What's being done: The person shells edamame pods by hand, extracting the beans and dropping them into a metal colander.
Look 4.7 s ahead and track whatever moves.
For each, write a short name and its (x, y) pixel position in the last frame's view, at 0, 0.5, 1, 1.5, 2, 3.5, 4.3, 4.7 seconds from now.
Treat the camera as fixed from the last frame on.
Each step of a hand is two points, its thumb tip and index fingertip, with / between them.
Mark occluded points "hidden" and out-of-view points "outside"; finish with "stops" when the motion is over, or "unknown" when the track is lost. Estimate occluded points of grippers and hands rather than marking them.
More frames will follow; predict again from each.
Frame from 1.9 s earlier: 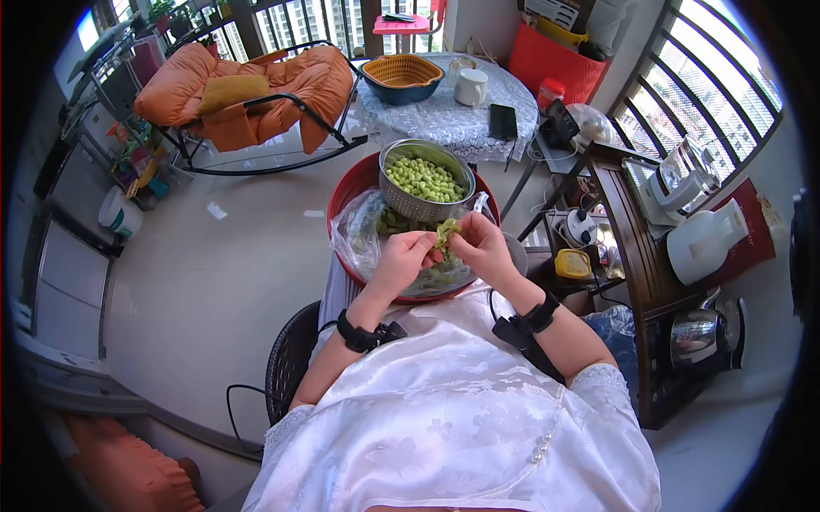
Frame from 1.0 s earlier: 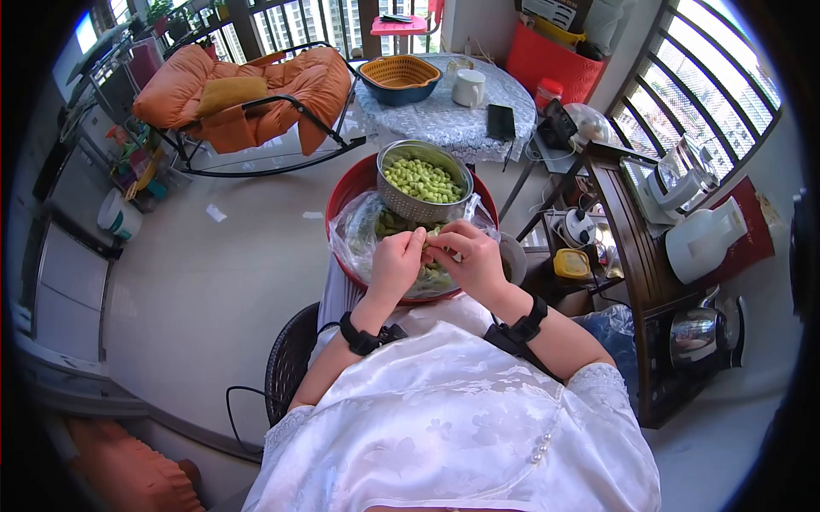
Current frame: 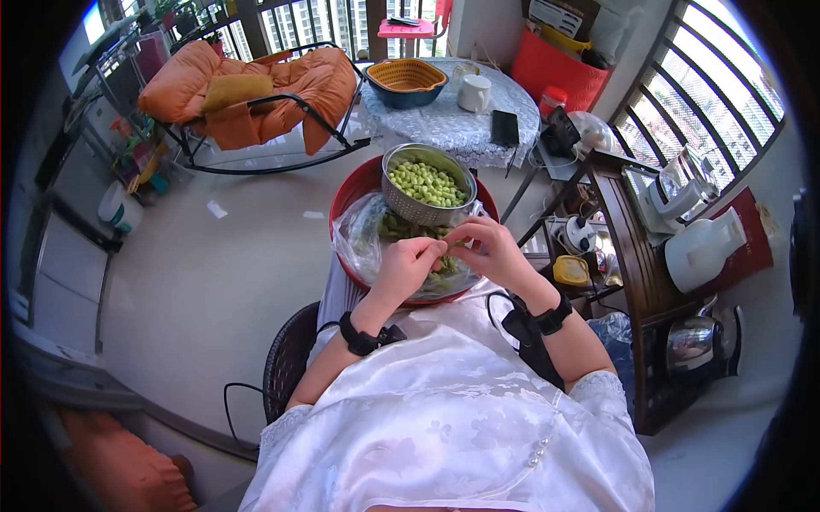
left hand: (441, 244)/(441, 251) (414, 267)/(419, 255) (411, 279)/(417, 267) (440, 254)/(428, 242) (443, 254)/(438, 237) (442, 256)/(438, 249) (437, 250)/(435, 246) (433, 246)/(431, 242)
right hand: (457, 249)/(451, 241) (536, 225)/(540, 223) (521, 208)/(524, 208) (456, 249)/(454, 243) (453, 240)/(447, 237) (448, 248)/(447, 248) (443, 246)/(445, 245) (440, 246)/(440, 247)

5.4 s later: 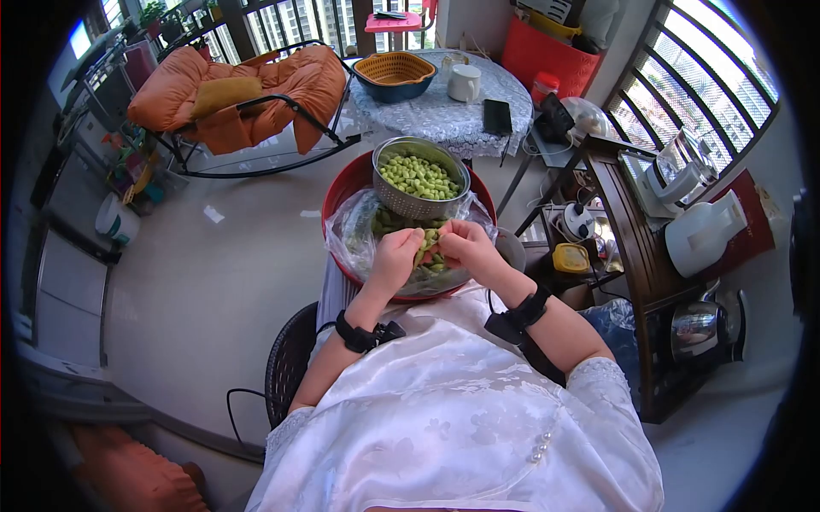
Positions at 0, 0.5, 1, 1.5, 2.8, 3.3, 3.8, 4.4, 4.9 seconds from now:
green edamame pod: (429, 239) (439, 235) (433, 230) (432, 237) (432, 238) (432, 240) (427, 237) (433, 230) (426, 221)
left hand: (419, 229)/(433, 244) (431, 242)/(433, 239) (429, 238)/(433, 243) (422, 238)/(425, 245) (426, 238)/(420, 241) (423, 236)/(417, 243) (425, 237)/(415, 246) (424, 233)/(419, 241) (414, 222)/(415, 229)
right hand: (439, 238)/(439, 240) (451, 226)/(451, 232) (440, 229)/(441, 235) (440, 237)/(442, 240) (440, 235)/(430, 234) (450, 230)/(439, 227) (432, 244)/(433, 242) (437, 170)/(433, 159) (433, 224)/(442, 238)

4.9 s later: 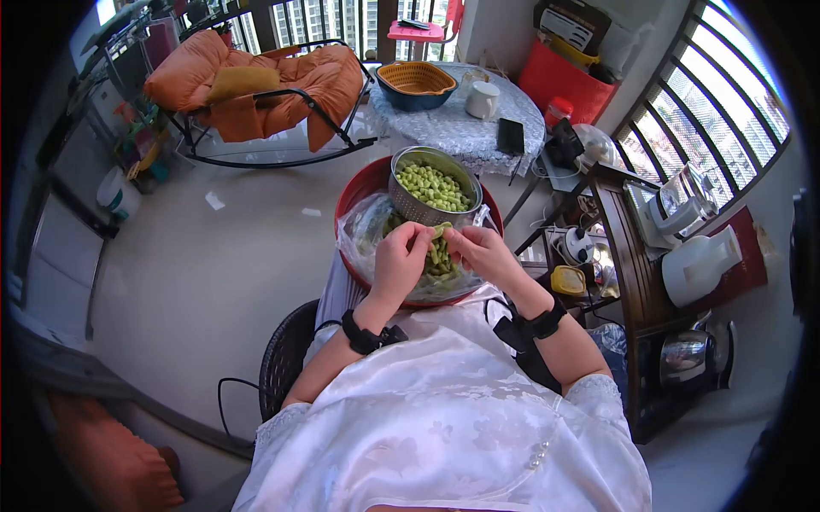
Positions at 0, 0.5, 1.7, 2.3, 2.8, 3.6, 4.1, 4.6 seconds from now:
green edamame pod: (439, 230) (449, 240) (441, 249) (432, 241) (440, 241) hidden hidden hidden
left hand: (429, 230)/(428, 237) (442, 243)/(436, 246) (432, 231)/(426, 248) (433, 239)/(424, 255) (440, 244)/(429, 244) (424, 286)/(421, 280) (421, 288)/(420, 283) (426, 278)/(421, 274)
right hand: (446, 234)/(453, 248) (450, 245)/(447, 259) (441, 253)/(439, 252) (461, 218)/(465, 214) (454, 236)/(451, 219) (527, 234)/(534, 235) (475, 244)/(475, 238) (445, 276)/(447, 270)

